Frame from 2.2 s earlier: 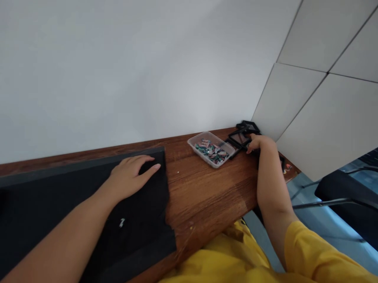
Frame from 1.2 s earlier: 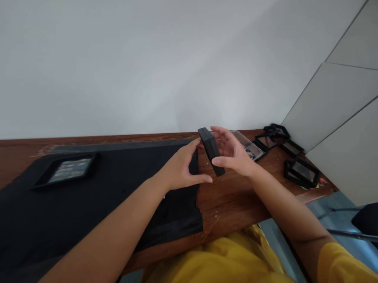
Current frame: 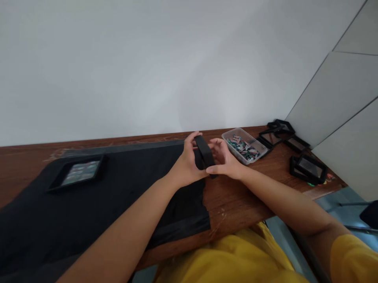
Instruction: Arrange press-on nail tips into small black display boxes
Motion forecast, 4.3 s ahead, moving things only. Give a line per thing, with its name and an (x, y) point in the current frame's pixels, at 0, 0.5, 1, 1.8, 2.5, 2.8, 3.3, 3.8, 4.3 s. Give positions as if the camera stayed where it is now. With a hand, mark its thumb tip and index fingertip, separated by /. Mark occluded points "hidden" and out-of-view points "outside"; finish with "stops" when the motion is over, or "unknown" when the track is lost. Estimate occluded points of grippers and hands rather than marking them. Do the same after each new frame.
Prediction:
black hinged display box with clear windows: (205, 155) (208, 154) (208, 156) (203, 156) (204, 154) (202, 153) (206, 153) (207, 155) (204, 171)
left hand: (215, 171)/(199, 131) (198, 162)/(200, 145) (204, 163)/(209, 150) (200, 157)/(195, 136) (204, 157)/(197, 147) (206, 159)/(194, 146) (202, 159)/(195, 144) (192, 153)/(192, 145) (200, 165)/(200, 162)
right hand: (204, 176)/(209, 143) (204, 178)/(209, 137) (198, 161)/(207, 147) (206, 151)/(194, 154) (203, 160)/(198, 161) (204, 158)/(202, 161) (212, 146)/(215, 153) (215, 141)/(215, 148) (211, 147)/(206, 152)

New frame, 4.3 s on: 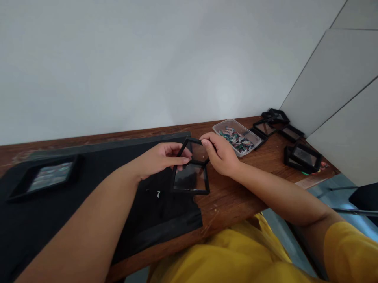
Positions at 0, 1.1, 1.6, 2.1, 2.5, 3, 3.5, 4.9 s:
black hinged display box with clear windows: (192, 166) (179, 163) (179, 161) (186, 159) stops
pale glossy nail tip: hidden hidden hidden (215, 129) (202, 151) (182, 147) (186, 170) hidden
green nail tip: hidden hidden hidden (222, 134) (208, 154) (204, 158) (202, 164) (201, 163)
left hand: (190, 160)/(190, 157) (177, 151)/(175, 148) (180, 149)/(176, 141) (183, 142)/(173, 120) (199, 149)/(202, 148) (177, 144)/(177, 148) (189, 170)/(180, 178) (187, 165)/(184, 168)
right hand: (200, 140)/(196, 146) (232, 140)/(228, 141) (232, 129)/(228, 127) (215, 130)/(221, 125) (198, 152)/(201, 140) (194, 157)/(201, 147) (194, 161)/(197, 154) (193, 163)/(198, 150)

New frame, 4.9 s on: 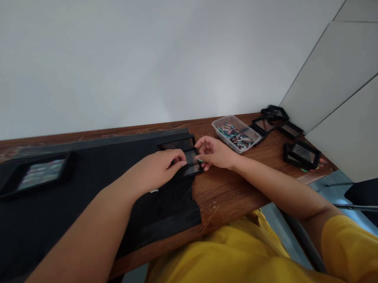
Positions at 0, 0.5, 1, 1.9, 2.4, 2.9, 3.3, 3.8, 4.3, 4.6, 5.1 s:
green nail tip: (200, 160) (200, 159) (201, 160) (200, 162) (202, 160) (199, 157) (197, 155) (195, 151) stops
left hand: (185, 162)/(182, 165) (183, 159)/(193, 155) (181, 162)/(184, 161) (177, 164)/(185, 164) (176, 159)/(178, 155) (204, 159)/(203, 156) (200, 153)/(201, 149) (195, 150)/(196, 146) (192, 146)/(191, 145) (196, 150)/(193, 149) (197, 154)/(196, 148)
right hand: (191, 159)/(197, 147) (196, 158)/(196, 148) (196, 156)/(196, 151) (196, 162)/(196, 154) (192, 162)/(195, 152) (194, 163)/(193, 152) (188, 152)/(196, 151) (189, 146)/(201, 153) (188, 138)/(199, 149) (187, 137)/(200, 149) (191, 138)/(201, 148)

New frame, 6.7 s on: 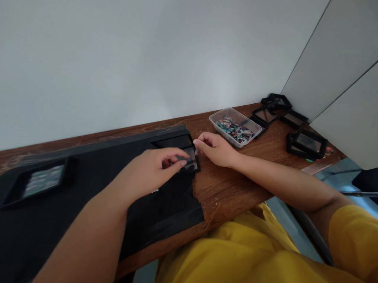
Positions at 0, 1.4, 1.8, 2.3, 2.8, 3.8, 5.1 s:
left hand: (185, 161)/(188, 160) (181, 158)/(184, 160) (169, 157)/(175, 155) (174, 162)/(182, 155) (177, 163)/(183, 159) (179, 158)/(181, 157) (187, 153)/(186, 149)
right hand: (185, 139)/(198, 148) (183, 142)/(198, 150) (183, 141)/(198, 150) (184, 142)/(198, 151) (183, 145)/(197, 153) (181, 149)/(196, 156) (186, 139)/(197, 149)

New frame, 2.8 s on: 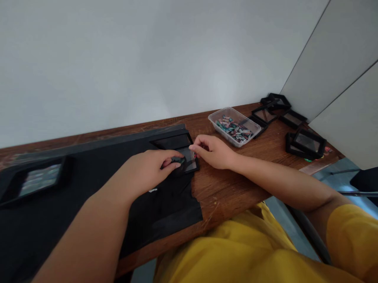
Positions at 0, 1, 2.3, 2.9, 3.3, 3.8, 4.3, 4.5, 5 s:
left hand: (176, 162)/(182, 159) (178, 158)/(180, 156) (186, 153)/(185, 148) (195, 151)/(193, 142) (192, 147)/(191, 144) (186, 143)/(185, 141) (186, 145)/(189, 146) (187, 147)/(192, 148) (194, 153)/(194, 144)
right hand: (182, 144)/(196, 153) (179, 149)/(195, 155) (185, 139)/(196, 148) (176, 145)/(192, 152) (181, 147)/(186, 152) (184, 145)/(185, 137) (186, 142)/(185, 133) (187, 141)/(186, 133) (185, 138)/(187, 130)

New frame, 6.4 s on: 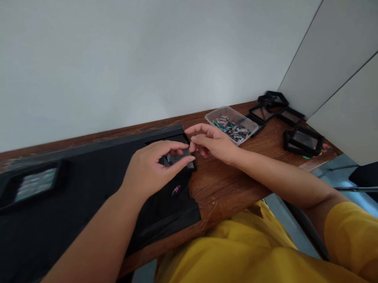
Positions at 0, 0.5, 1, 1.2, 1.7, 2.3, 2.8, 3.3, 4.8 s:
pink decorated nail tip: (177, 189) (177, 189) (177, 189) (179, 190) (179, 190) hidden hidden (183, 160) hidden
left hand: (192, 155)/(189, 150) (179, 184)/(173, 186) (169, 193)/(177, 187) (170, 193)/(176, 189) (174, 195)/(181, 190) (173, 194)/(160, 195) (181, 160)/(176, 163) (183, 159)/(176, 165) (188, 161)/(187, 158)
right hand: (187, 137)/(185, 133) (186, 143)/(186, 142) (185, 143)/(186, 144) (185, 145)/(186, 145) (180, 157)/(184, 151) (179, 142)/(182, 142) (178, 145)/(181, 146) (174, 157)/(178, 158) (198, 163)/(193, 166)

